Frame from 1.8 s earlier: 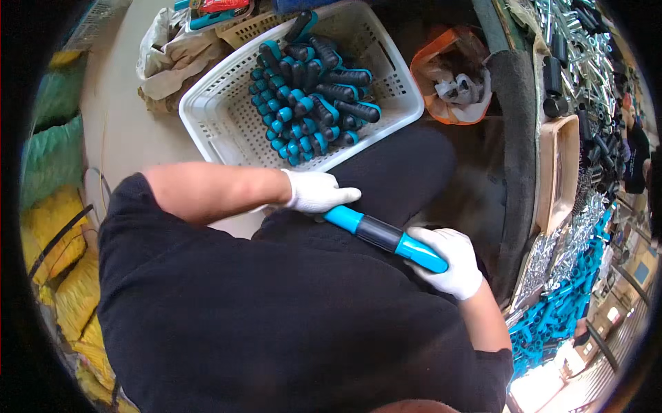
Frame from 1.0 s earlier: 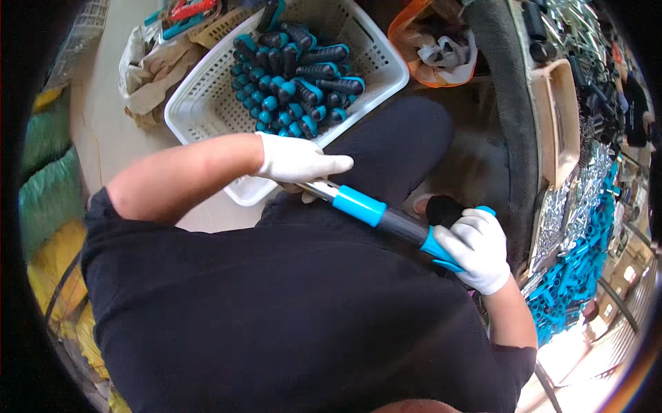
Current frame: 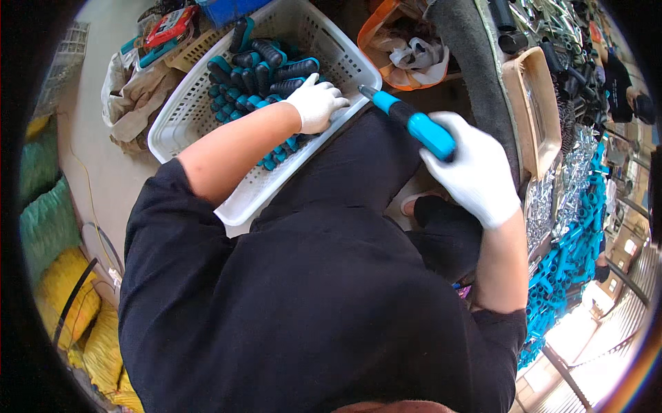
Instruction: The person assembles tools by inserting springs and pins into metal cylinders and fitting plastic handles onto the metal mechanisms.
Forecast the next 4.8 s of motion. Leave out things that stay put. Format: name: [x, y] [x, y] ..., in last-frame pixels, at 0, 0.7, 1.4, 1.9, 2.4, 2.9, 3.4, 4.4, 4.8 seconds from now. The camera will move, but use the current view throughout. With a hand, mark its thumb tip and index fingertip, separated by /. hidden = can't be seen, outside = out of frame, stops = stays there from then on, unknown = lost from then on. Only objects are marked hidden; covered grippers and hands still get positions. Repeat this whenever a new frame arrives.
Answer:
slotted metal cylinder: hidden hidden hidden hidden [588, 148] [521, 218] [529, 248] [480, 279] [467, 276]
short metal tube: hidden hidden hidden hidden [576, 120] [530, 197] hidden hidden hidden
left hand: [328, 116]/[343, 104] [331, 105]/[328, 101] [520, 32]/[526, 21] [516, 29]/[523, 27] [567, 146]/[583, 119] [533, 222]/[528, 214] [557, 237]/[557, 225] [481, 284]/[474, 278] [470, 280]/[461, 276]
right hand: [428, 148]/[435, 121] [546, 115]/[543, 100] [551, 25]/[555, 20] [540, 18]/[540, 13] [579, 152]/[567, 124] [494, 259]/[483, 248] [482, 284]/[475, 273] [438, 316]/[438, 312] [426, 296]/[427, 297]

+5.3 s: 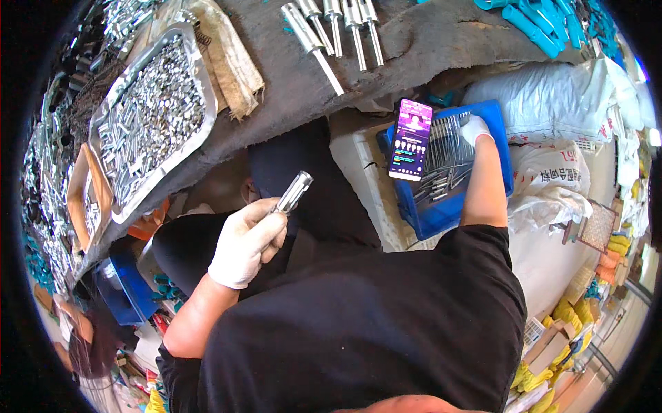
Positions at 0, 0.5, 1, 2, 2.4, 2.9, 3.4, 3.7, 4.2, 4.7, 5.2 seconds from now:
slotted metal cylinder: [293, 195] [273, 193] [198, 220] [206, 219] [202, 224] [210, 228] [225, 230] [228, 221] [239, 225] [228, 229] [234, 242]
long steel pin: hidden [457, 119] [224, 217] [223, 214] [232, 221] [247, 226] [251, 229] [256, 228] [255, 241] [254, 178] [241, 228]
left hand: [279, 215]/[291, 208] [266, 216]/[280, 226] [223, 244]/[227, 239] [226, 246]/[227, 245] [226, 250]/[220, 250] [232, 255]/[227, 254] [233, 257]/[228, 254] [239, 257]/[236, 252] [243, 261]/[238, 251] [221, 255]/[240, 241] [219, 266]/[237, 241]
right hand: [460, 131]/[463, 124] [455, 140]/[449, 102] [224, 221]/[215, 197] [226, 229]/[217, 199] [233, 238]/[228, 208] [245, 241]/[243, 220] [253, 248]/[249, 226] [256, 245]/[251, 217] [260, 245]/[249, 240] [284, 164]/[256, 164] [260, 221]/[238, 225]

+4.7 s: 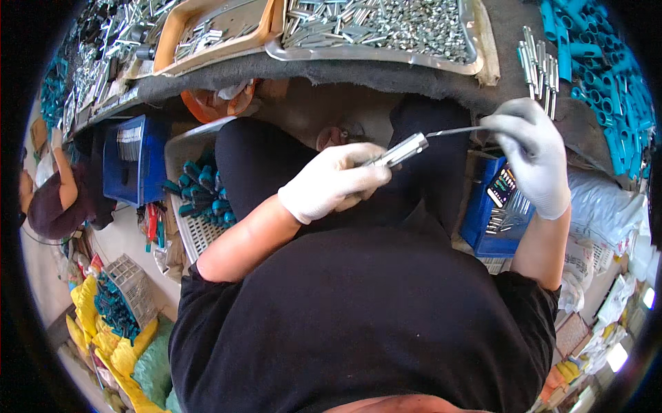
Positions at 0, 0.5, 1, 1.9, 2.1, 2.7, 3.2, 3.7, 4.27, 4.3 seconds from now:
slotted metal cylinder: [399, 153] [401, 167] [393, 160] [385, 164] [384, 159] [355, 158] [371, 152] [294, 124] [266, 123] [265, 124]
long steel pin: [471, 129] [434, 157] [424, 151] [422, 147] [412, 145] hidden hidden hidden hidden hidden
left hand: [386, 171]/[390, 171] [378, 179]/[390, 169] [361, 167]/[380, 169] [354, 173]/[375, 179] [355, 174]/[376, 170] [327, 165]/[351, 165] [342, 170]/[372, 161] [273, 146]/[308, 137] [250, 144]/[278, 135] [250, 143]/[279, 134]
right hand: [501, 136]/[490, 122] [454, 162]/[442, 153] [448, 155]/[435, 146] [440, 141]/[424, 134] [412, 142]/[396, 136] [380, 136]/[365, 131] [393, 126]/[377, 127] outside outside outside

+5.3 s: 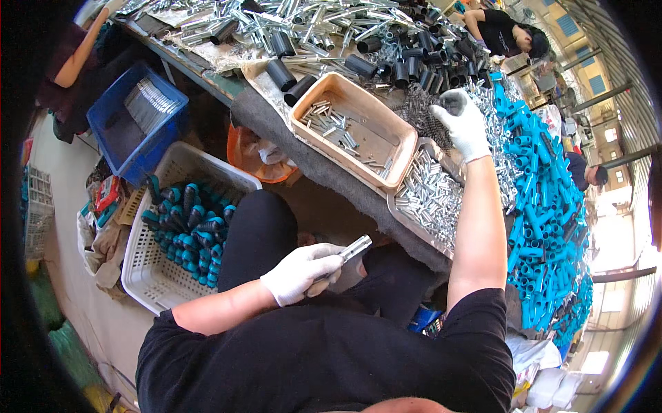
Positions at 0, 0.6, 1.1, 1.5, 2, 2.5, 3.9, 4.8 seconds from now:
slotted metal cylinder: [354, 250] [353, 245] [378, 101] [387, 71] [406, 62] [406, 65] [410, 68] [414, 70]
tangled clump of springs: [439, 126] [437, 120] [426, 129] [414, 101] [416, 99] [414, 100] [419, 101] [421, 112]
left hand: [341, 261]/[351, 260] [340, 257]/[351, 257] [381, 122]/[385, 116] [396, 87]/[395, 80] [399, 79]/[401, 73] [398, 81]/[400, 76] [399, 82]/[402, 78] [404, 90]/[410, 77]
right hand: [432, 110]/[440, 97] [443, 107]/[450, 103] [438, 133]/[444, 128] [412, 110]/[426, 111] [432, 100]/[421, 89] [426, 112]/[423, 95] [429, 111]/[437, 93] [423, 125]/[415, 100]

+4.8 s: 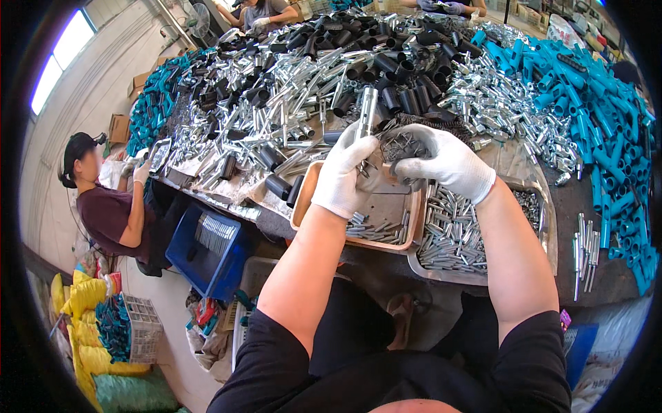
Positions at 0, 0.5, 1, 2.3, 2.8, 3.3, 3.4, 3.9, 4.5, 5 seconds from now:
slotted metal cylinder: [367, 114] [355, 111] [349, 111] [372, 124] [342, 188] [355, 206] [357, 207] [362, 194] [373, 192] [390, 175]
tangled clump of springs: [399, 150] [390, 144] [392, 139] [402, 153] [394, 219] [406, 226] [409, 222] [411, 227] [413, 228] [430, 221]
left hand: [369, 142]/[373, 121] [362, 135]/[361, 120] [358, 132]/[359, 122] [378, 146]/[381, 133] [356, 222]/[373, 200] [373, 233]/[381, 210] [375, 227]/[374, 220] [385, 224]/[387, 200] [389, 214]/[389, 196] [407, 202]/[409, 187]
right hand: [396, 169]/[387, 142] [398, 144]/[400, 115] [387, 161]/[400, 115] [416, 163]/[402, 142] [415, 227]/[390, 178] [406, 254]/[412, 192] [411, 247]/[420, 182] [412, 239]/[410, 211] [407, 236]/[408, 222] [437, 211]/[429, 200]

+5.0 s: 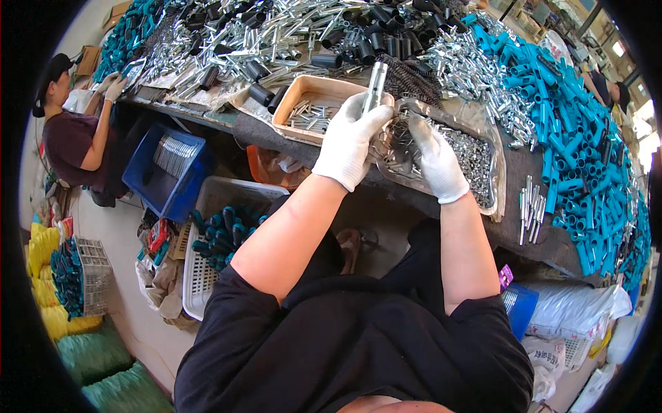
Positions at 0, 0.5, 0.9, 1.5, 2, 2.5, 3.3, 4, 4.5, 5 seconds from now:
slotted metal cylinder: [374, 88] [362, 82] [366, 83] [355, 80] [350, 81] [340, 74] [350, 82] [356, 84] [360, 83] [368, 84]
tangled clump of springs: [400, 134] [432, 118] [435, 125] [417, 119] [438, 105] hidden hidden hidden hidden hidden
left hand: [386, 111]/[387, 102] [373, 100]/[378, 96] [372, 101]/[380, 92] [370, 99]/[368, 96] [366, 99]/[365, 96] [360, 91]/[353, 82] [367, 100]/[368, 97] [367, 101]/[373, 97] [375, 99]/[373, 98] [378, 105]/[378, 100]
right hand: [407, 126]/[400, 120] [440, 105]/[441, 100] [441, 107]/[433, 113] [423, 119]/[421, 115] [426, 116]/[432, 90] [405, 125]/[407, 99] [404, 136]/[414, 89] [411, 139]/[410, 120] [427, 118]/[420, 116] [426, 120]/[419, 116]

